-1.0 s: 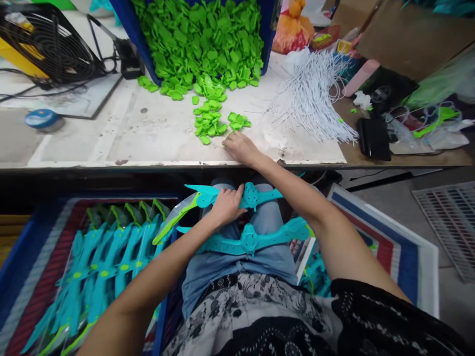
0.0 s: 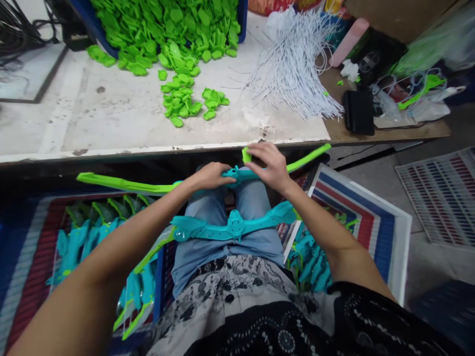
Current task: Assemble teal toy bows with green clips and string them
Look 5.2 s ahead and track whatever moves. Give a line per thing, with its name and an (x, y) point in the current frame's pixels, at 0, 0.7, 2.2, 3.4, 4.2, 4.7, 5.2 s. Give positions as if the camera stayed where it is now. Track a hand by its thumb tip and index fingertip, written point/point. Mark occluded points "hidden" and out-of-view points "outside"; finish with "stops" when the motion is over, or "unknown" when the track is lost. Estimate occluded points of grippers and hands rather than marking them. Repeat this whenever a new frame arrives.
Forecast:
teal toy bow with green tips: (236, 175) (235, 175) (234, 183) stops
small green clip: (246, 155) (236, 180) hidden hidden hidden hidden hidden
small green clip: hidden hidden (235, 133) (231, 180) stops
small green clip: hidden hidden hidden hidden (242, 128) (242, 157) (241, 225)
left hand: (235, 181)/(231, 177) (237, 180)/(234, 176) (236, 177)/(233, 178) (235, 177)/(233, 177) (240, 222)/(232, 221) (242, 213)/(240, 216) (243, 216)/(240, 219)
right hand: (244, 162)/(240, 154) (236, 189)/(234, 182) (233, 133)/(227, 128) (233, 189)/(234, 176) (240, 121)/(240, 122) (242, 167)/(238, 160) (241, 230)/(239, 225)

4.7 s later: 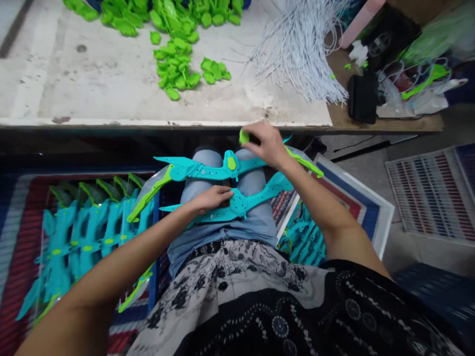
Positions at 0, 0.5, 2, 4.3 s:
teal toy bow with green tips: (237, 204) (235, 207) (235, 213) (227, 212)
small green clip: (243, 137) (238, 207) hidden hidden
small green clip: hidden hidden (241, 112) (227, 211)
left hand: (240, 195)/(238, 198) (241, 198)/(237, 201) (237, 213)/(231, 213) (226, 177)/(224, 157)
right hand: (242, 148)/(239, 141) (239, 211)/(237, 207) (241, 103)/(240, 100) (313, 103)/(311, 102)

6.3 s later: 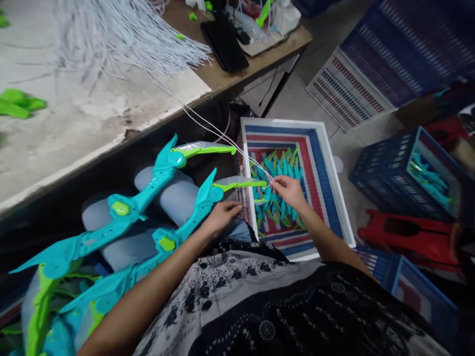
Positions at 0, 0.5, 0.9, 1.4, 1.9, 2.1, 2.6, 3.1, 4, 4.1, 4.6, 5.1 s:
teal toy bow with green tips: (122, 211) (122, 211) (122, 211) (122, 211) (122, 211) (122, 211) (122, 211) (122, 211) (121, 213) (121, 215) (146, 197) (131, 194)
white string: (219, 134) (215, 145) (212, 151) (242, 210) (211, 245) stops
white string: (215, 128) (215, 132) (212, 137) (218, 127) (218, 124) (223, 111) (214, 109) (220, 105) (159, 201) (150, 215) (154, 222) (34, 275)
left hand: (245, 206)/(245, 209) (254, 196)/(256, 193) (263, 191)/(263, 191) (225, 227)/(221, 236) (129, 329)/(138, 320) (181, 227)/(179, 203) (221, 167)/(222, 166) (234, 159)/(236, 158) unknown
right hand: (269, 182)/(271, 184) (269, 183)/(268, 185) (266, 188)/(264, 189) (265, 184)/(263, 183) (267, 184)/(268, 184) (263, 164)/(263, 164) (235, 148)/(236, 153) (234, 151)/(231, 152) (231, 155)/(237, 133) (228, 152)/(229, 137) (114, 245)/(81, 244) (98, 219)/(88, 217)

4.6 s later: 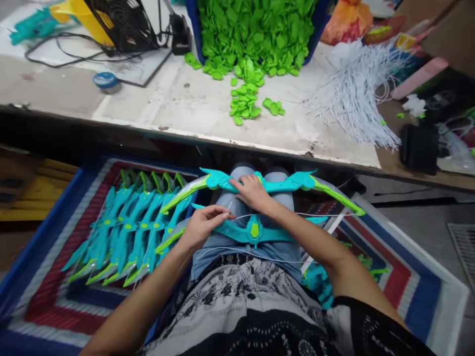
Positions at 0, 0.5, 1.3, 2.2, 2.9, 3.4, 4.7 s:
teal toy bow with green tips: (258, 183) (262, 176) (260, 179) (252, 185) (258, 186) (260, 188) (263, 199)
white string: (293, 214) (250, 186) (239, 179) (235, 183) (245, 191) (251, 188) (226, 231)
left hand: (229, 214)/(230, 214) (184, 166)/(184, 168) (175, 143)/(171, 141) (175, 171)/(173, 171) (150, 151)/(150, 152) (155, 154)/(157, 157) (187, 238)/(189, 232)
right hand: (237, 195)/(230, 179) (253, 178)/(246, 171) (252, 180)/(244, 172) (174, 160)/(177, 163) (162, 161)/(164, 164) (159, 154)/(147, 151) (173, 213)/(167, 212)

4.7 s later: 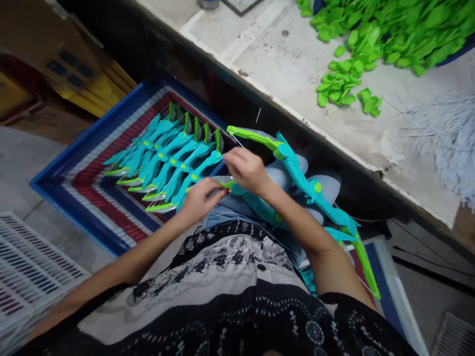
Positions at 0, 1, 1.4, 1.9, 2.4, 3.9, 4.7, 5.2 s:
teal toy bow with green tips: (275, 220) (277, 220) (278, 220) (279, 221) (277, 228) (267, 216) (277, 232) (281, 231)
white string: hidden (261, 244) (248, 229) (248, 226) (253, 227) (265, 226) (265, 221) (267, 221)
left hand: (225, 189)/(227, 186) (233, 202)/(233, 203) (198, 167)/(199, 169) (201, 165)/(203, 166) (206, 161)/(204, 152) (208, 133)/(205, 136) (216, 142)/(215, 140) (223, 146)/(222, 147)
right hand: (227, 161)/(220, 158) (229, 185)/(224, 172) (231, 183)/(227, 171) (231, 183)/(227, 171) (226, 185)/(222, 173) (211, 132)/(206, 133) (215, 135)/(213, 142) (219, 141)/(218, 144)

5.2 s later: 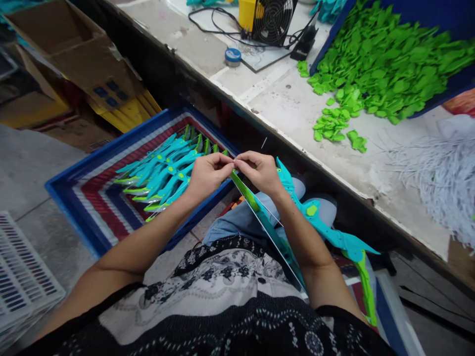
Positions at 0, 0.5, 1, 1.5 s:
white string: (270, 235) (273, 241) (245, 231) (253, 251)
left hand: (238, 165)/(236, 166) (234, 167)/(236, 169) (228, 174)/(229, 175) (223, 215)/(230, 213)
right hand: (235, 161)/(233, 164) (239, 164)/(235, 168) (234, 171)/(232, 176) (291, 198)/(293, 192)

